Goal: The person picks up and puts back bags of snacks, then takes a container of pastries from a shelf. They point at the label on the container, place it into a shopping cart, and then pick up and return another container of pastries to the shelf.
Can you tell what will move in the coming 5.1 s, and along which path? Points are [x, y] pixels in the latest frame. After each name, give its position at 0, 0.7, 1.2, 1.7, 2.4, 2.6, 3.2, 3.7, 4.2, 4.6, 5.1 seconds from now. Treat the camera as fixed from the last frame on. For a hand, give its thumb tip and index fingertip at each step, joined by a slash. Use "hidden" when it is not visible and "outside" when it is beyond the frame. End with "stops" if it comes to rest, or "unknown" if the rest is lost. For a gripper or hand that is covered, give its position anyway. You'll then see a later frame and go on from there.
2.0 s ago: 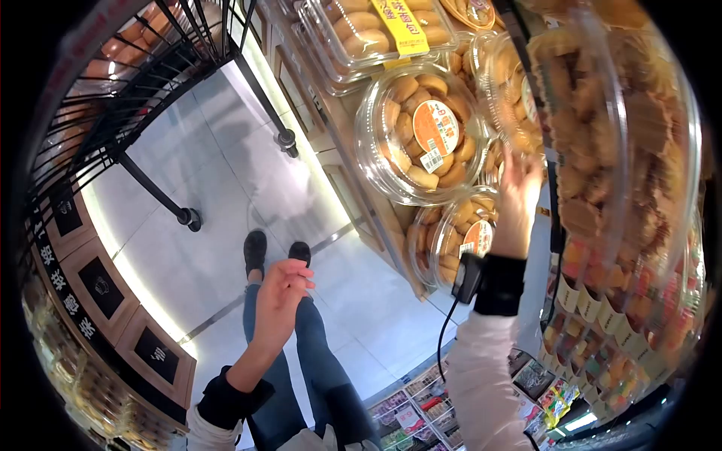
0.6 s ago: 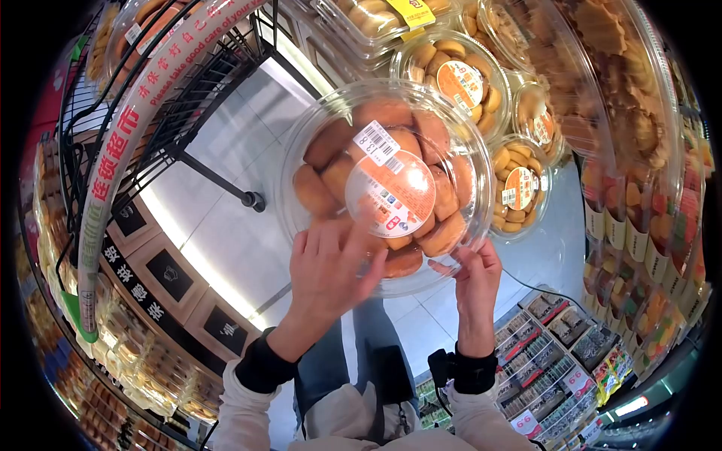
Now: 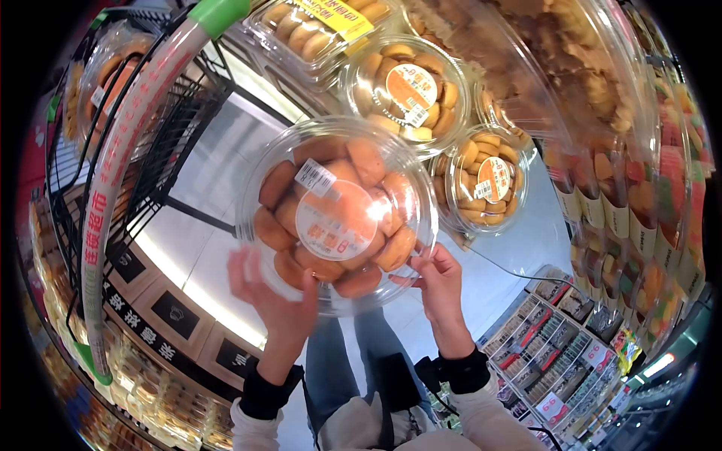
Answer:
round clear pastry container with orange label: [336, 214] [327, 249] [294, 301] [259, 305] [276, 320] [282, 327] [289, 223] [302, 223] [311, 224] [312, 234] [369, 205]
left hand: [301, 271]/[248, 249] [255, 303]/[255, 261] [242, 323]/[241, 274] [220, 315]/[224, 274] [239, 320]/[248, 277] [248, 319]/[255, 275] [223, 250]/[232, 225] [236, 266]/[238, 238] [247, 268]/[248, 241] [249, 275]/[252, 244] [297, 245]/[297, 216]
right hand: [415, 259]/[415, 261] [410, 288]/[410, 251] [379, 272]/[368, 226] [313, 275]/[310, 230] [316, 286]/[305, 253] [314, 284]/[307, 262] [387, 209]/[378, 200] [325, 285]/[322, 245] [326, 272]/[325, 236] [386, 259]/[416, 225] [440, 244]/[437, 223]

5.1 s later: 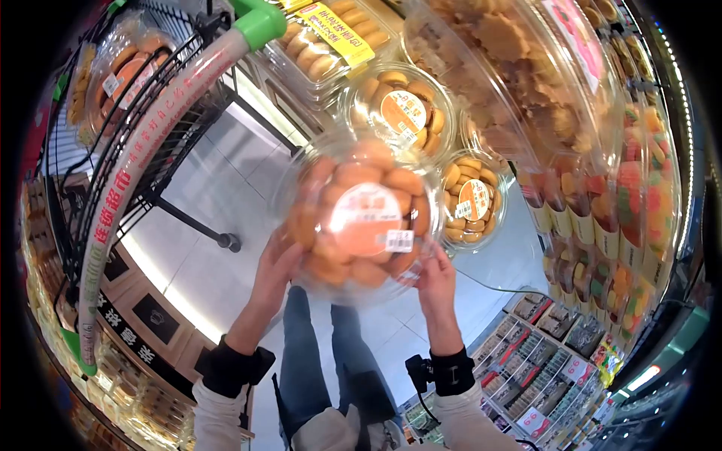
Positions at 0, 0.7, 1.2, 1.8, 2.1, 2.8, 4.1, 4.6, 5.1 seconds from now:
round clear pastry container with orange label: [361, 216] [407, 112] [406, 225] hidden hidden [95, 34] [94, 29] [94, 29] hidden
left hand: [296, 247]/[295, 222] [309, 246]/[317, 236] [321, 293]/[304, 253] unknown
right hand: [423, 255]/[421, 236] [448, 158]/[448, 146] [456, 272]/[454, 250] outside unknown

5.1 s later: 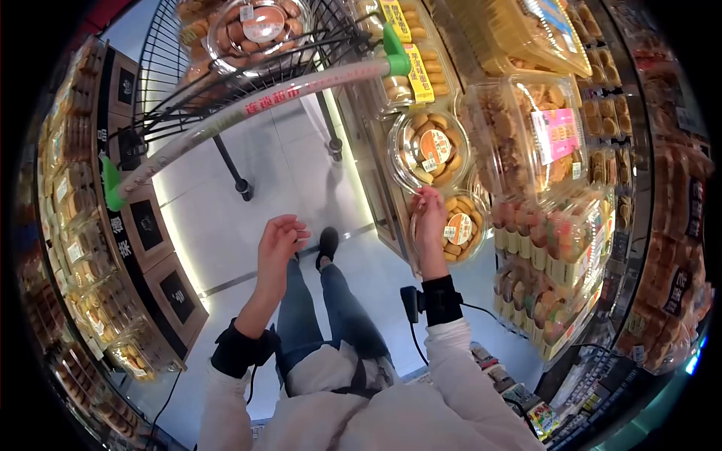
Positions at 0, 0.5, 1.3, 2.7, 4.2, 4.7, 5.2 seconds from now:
round clear pastry container with orange label: hidden [476, 118] [479, 117] [368, 206] [352, 264] [348, 285] [64, 124]
left hand: [292, 229]/[294, 218] [323, 222]/[325, 217] [334, 220]/[337, 215] [295, 211]/[296, 198] [294, 273]/[305, 238] [256, 341]/[270, 296] unknown
right hand: [430, 193]/[424, 188] [478, 153]/[486, 152] [469, 142]/[482, 141] [403, 256]/[404, 247] [425, 274]/[428, 274] [490, 299]/[472, 294] [432, 226]/[412, 222]

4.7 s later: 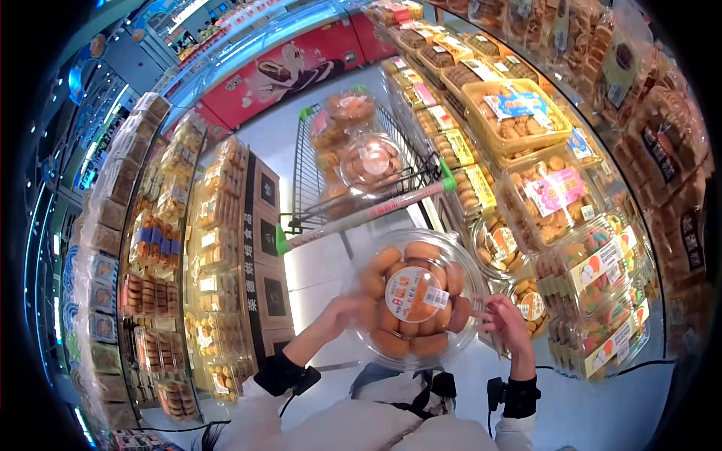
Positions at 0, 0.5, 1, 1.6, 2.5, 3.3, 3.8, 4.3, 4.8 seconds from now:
round clear pastry container with orange label: [414, 298] [277, 190] [322, 131] [371, 156] stops
left hand: [356, 301]/[370, 293] [239, 220]/[250, 216] [293, 134]/[296, 133] [348, 142]/[353, 137] [316, 99]/[322, 90] [416, 285]/[422, 284] [413, 289]/[417, 289] [427, 296]/[432, 296] [427, 302]/[431, 302]
right hand: [501, 303]/[490, 303] [457, 260]/[450, 262] [411, 219]/[406, 224] [423, 217]/[417, 221] [462, 256]/[457, 258] [511, 262]/[511, 258] [542, 238]/[545, 239] [545, 230]/[539, 237] [546, 233]/[540, 234]

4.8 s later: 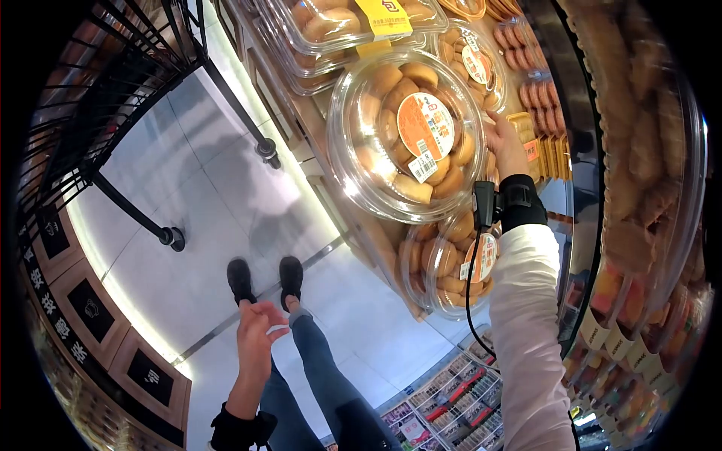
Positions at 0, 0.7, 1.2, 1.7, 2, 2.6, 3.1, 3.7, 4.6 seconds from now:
round clear pastry container with orange label: [472, 65] [487, 63] [547, 104] outside hidden hidden hidden hidden hidden
left hand: [262, 316]/[271, 307] [258, 315]/[267, 305] [244, 355]/[254, 340] outside unknown
right hand: [485, 110]/[468, 110] [501, 102]/[493, 96] [527, 169]/[520, 161] [457, 414]/[452, 410] outside unknown

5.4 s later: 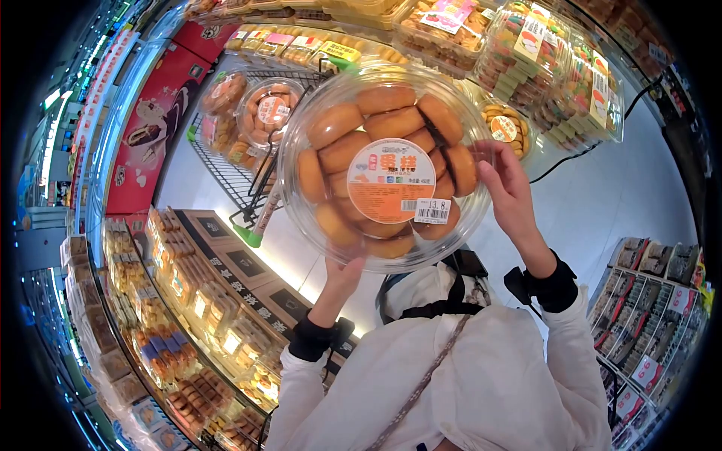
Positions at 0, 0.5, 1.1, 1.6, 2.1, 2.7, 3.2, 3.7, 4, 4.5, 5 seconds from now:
round clear pastry container with orange label: [386, 169] [396, 175] [429, 140] [456, 74] [460, 49] [451, 51] [445, 61] stops
left hand: [362, 256]/[347, 223] [370, 241]/[355, 210] [403, 158]/[398, 151] [425, 177]/[419, 167] [421, 183]/[418, 175] [423, 183]/[418, 175] [425, 178]/[420, 171] [427, 176]/[423, 167] [423, 180]/[419, 170] [417, 185]/[413, 174] [419, 185]/[416, 176]
right hand: [482, 164]/[478, 146] [467, 169]/[473, 169] [479, 160]/[477, 158] [484, 93]/[483, 93] [480, 72]/[480, 66] [465, 68]/[472, 61] [459, 75]/[464, 70] [475, 67]/[476, 73] [503, 79]/[506, 78] [521, 98]/[525, 103] [536, 109]/[534, 113]

